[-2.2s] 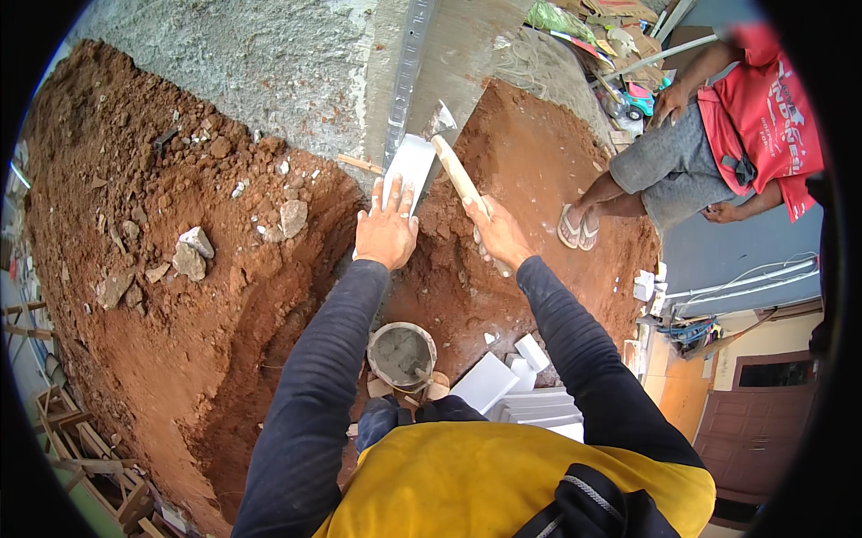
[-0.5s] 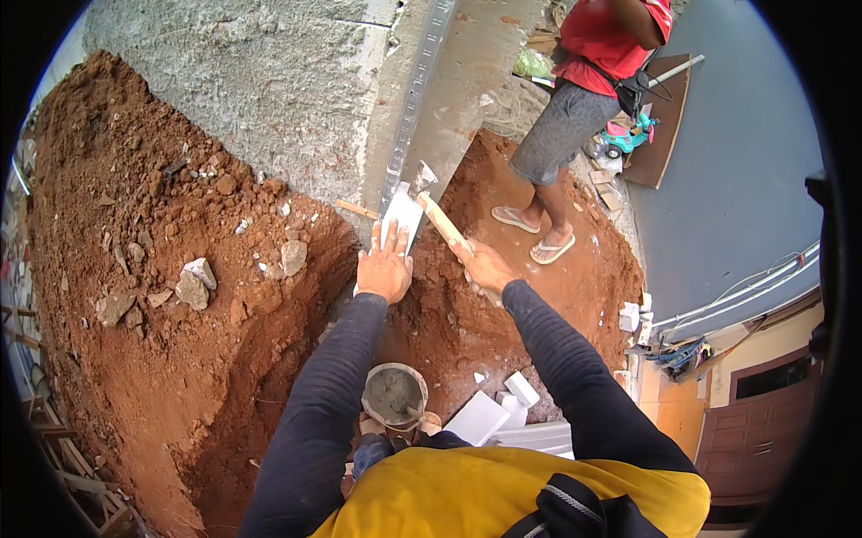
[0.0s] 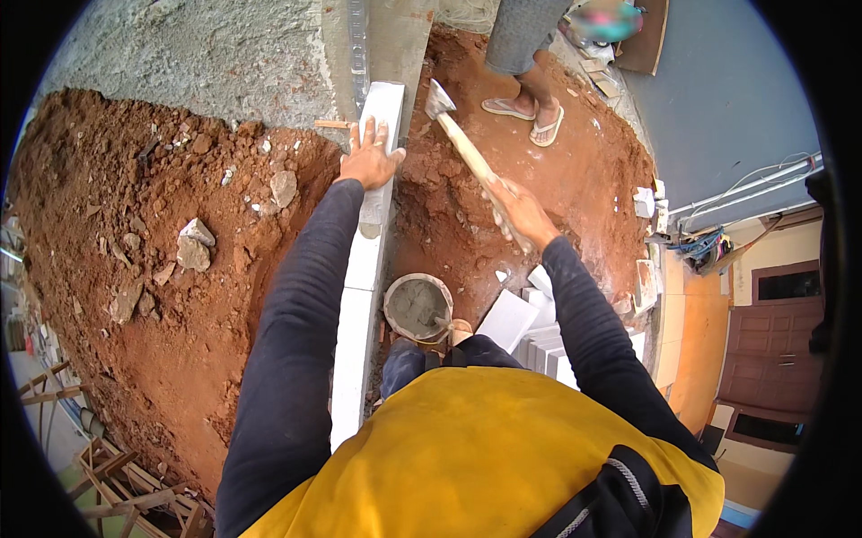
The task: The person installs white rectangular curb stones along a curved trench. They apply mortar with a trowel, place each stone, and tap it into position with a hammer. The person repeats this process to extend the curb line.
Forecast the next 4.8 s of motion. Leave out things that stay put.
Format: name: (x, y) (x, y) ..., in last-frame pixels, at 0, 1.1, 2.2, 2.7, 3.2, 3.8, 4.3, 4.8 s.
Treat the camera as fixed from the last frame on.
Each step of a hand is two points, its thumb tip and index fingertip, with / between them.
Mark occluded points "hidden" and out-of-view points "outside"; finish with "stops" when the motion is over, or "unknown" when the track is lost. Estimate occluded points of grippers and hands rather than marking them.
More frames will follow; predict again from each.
wooden-handled hatchet hammer: (473, 157) (551, 362) hidden hidden hidden hidden hidden hidden
pink mortar bucket with yellow handle: (418, 307) (418, 307) (418, 307) (418, 307) (433, 303) (472, 377) (485, 358) (490, 401)
wooden-handled mortar trowel: (435, 320) (435, 320) (435, 320) (430, 317) (453, 294) (470, 373) (489, 394) (500, 360)
left hand: (397, 148)/(383, 120) (323, 388)/(327, 407) (429, 419)/(408, 410) (415, 381)/(393, 375) (421, 321)/(417, 315) (446, 391)/(431, 375) (460, 376)/(453, 364) (465, 403)/(450, 380)
right hand: (493, 182)/(493, 202) (544, 383)/(557, 378) (499, 333)/(500, 324) (439, 324)/(442, 322) (471, 308)/(471, 301) (486, 387)/(487, 380) (492, 394)/(489, 398) (519, 371)/(518, 350)

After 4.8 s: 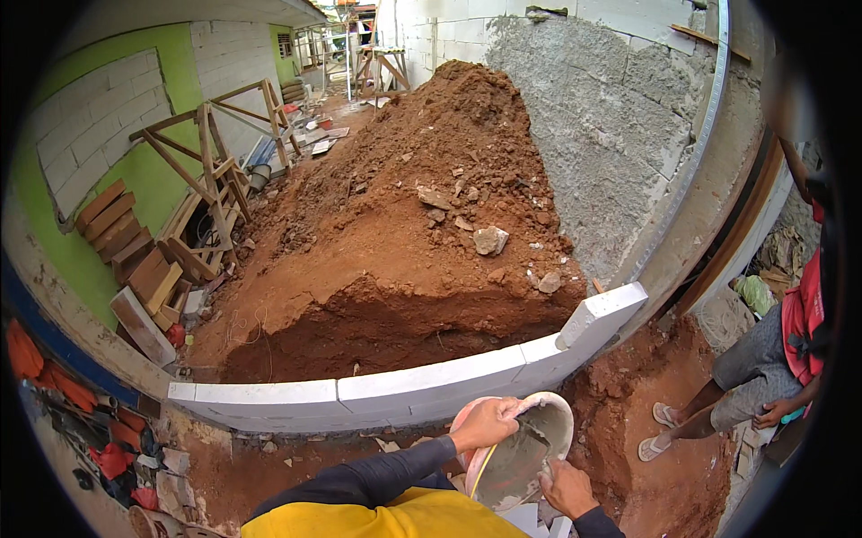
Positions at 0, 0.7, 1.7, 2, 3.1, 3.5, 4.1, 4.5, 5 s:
pink mortar bucket with yellow handle: (519, 448) (469, 422) (376, 402) (344, 394) (389, 357) (379, 343) (339, 363) (323, 368) (321, 368)
wooden-handled mortar trowel: (543, 451) (475, 444) (411, 421) (327, 418) (438, 388) (525, 365) (510, 357) (503, 364) (527, 410)
left hand: (514, 425)/(523, 410) (455, 401)/(451, 398) (347, 382)/(337, 384) (315, 368)/(295, 366) (338, 329)/(319, 330) (319, 317)/(308, 314) (280, 336)/(274, 336) (261, 352)/(260, 344) (264, 349)/(261, 342)
right hand: (535, 479)/(548, 471) (479, 470)/(491, 459) (407, 435)/(417, 443) (334, 432)/(336, 441) (465, 412)/(452, 424) (526, 372)/(510, 384) (507, 361)/(492, 368) (497, 374)/(488, 388) (511, 429)/(516, 437)

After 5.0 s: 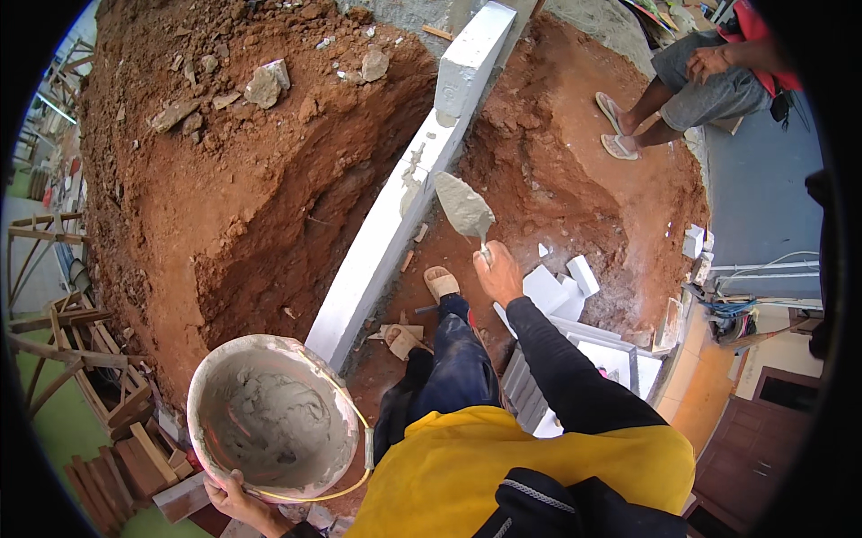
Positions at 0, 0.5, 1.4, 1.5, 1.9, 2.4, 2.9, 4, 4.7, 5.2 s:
pink mortar bucket with yellow handle: (273, 418) (276, 420) (289, 394) (289, 388) (287, 388) (276, 412) (289, 412) (294, 471) (295, 485) (287, 492)
wooden-handled mortar trowel: (473, 218) (442, 220) (482, 183) (472, 160) (489, 197) (325, 371) (341, 423) (444, 249) (426, 247) (425, 277)
left hand: (233, 473)/(224, 469) (232, 471)/(226, 477) (243, 450)/(233, 450) (240, 447)/(232, 449) (241, 446)/(234, 446) (252, 438)/(251, 454) (261, 432)/(255, 424) (274, 529)/(272, 534) outside outside
right hand: (476, 251)/(486, 251) (452, 251)/(458, 238) (497, 209)/(501, 196) (483, 194)/(488, 182) (502, 230)/(507, 217) (381, 379)/(386, 356) (362, 414)/(392, 423) (467, 262)/(474, 290) (441, 275)/(451, 268) (438, 299)/(447, 291)

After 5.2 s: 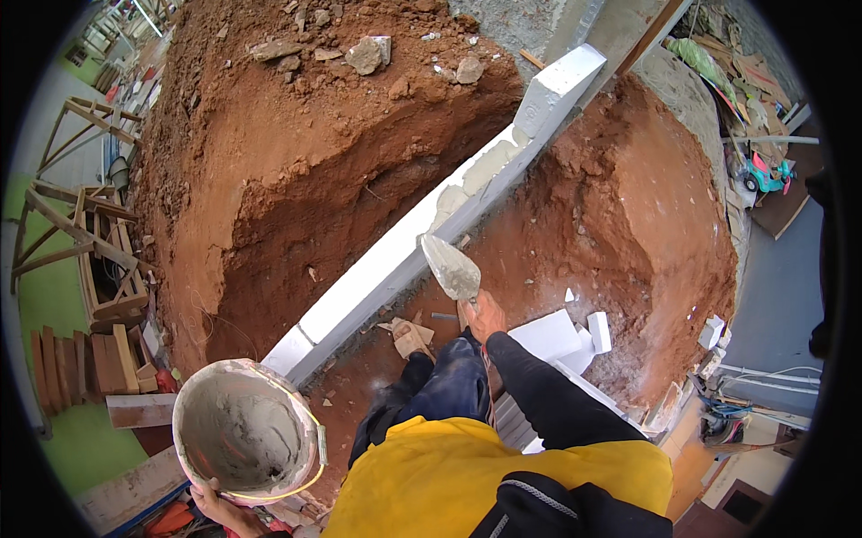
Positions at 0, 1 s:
pink mortar bucket with yellow handle: (246, 432) (317, 442)
left hand: (208, 480)/(205, 481) (301, 465)/(284, 452)

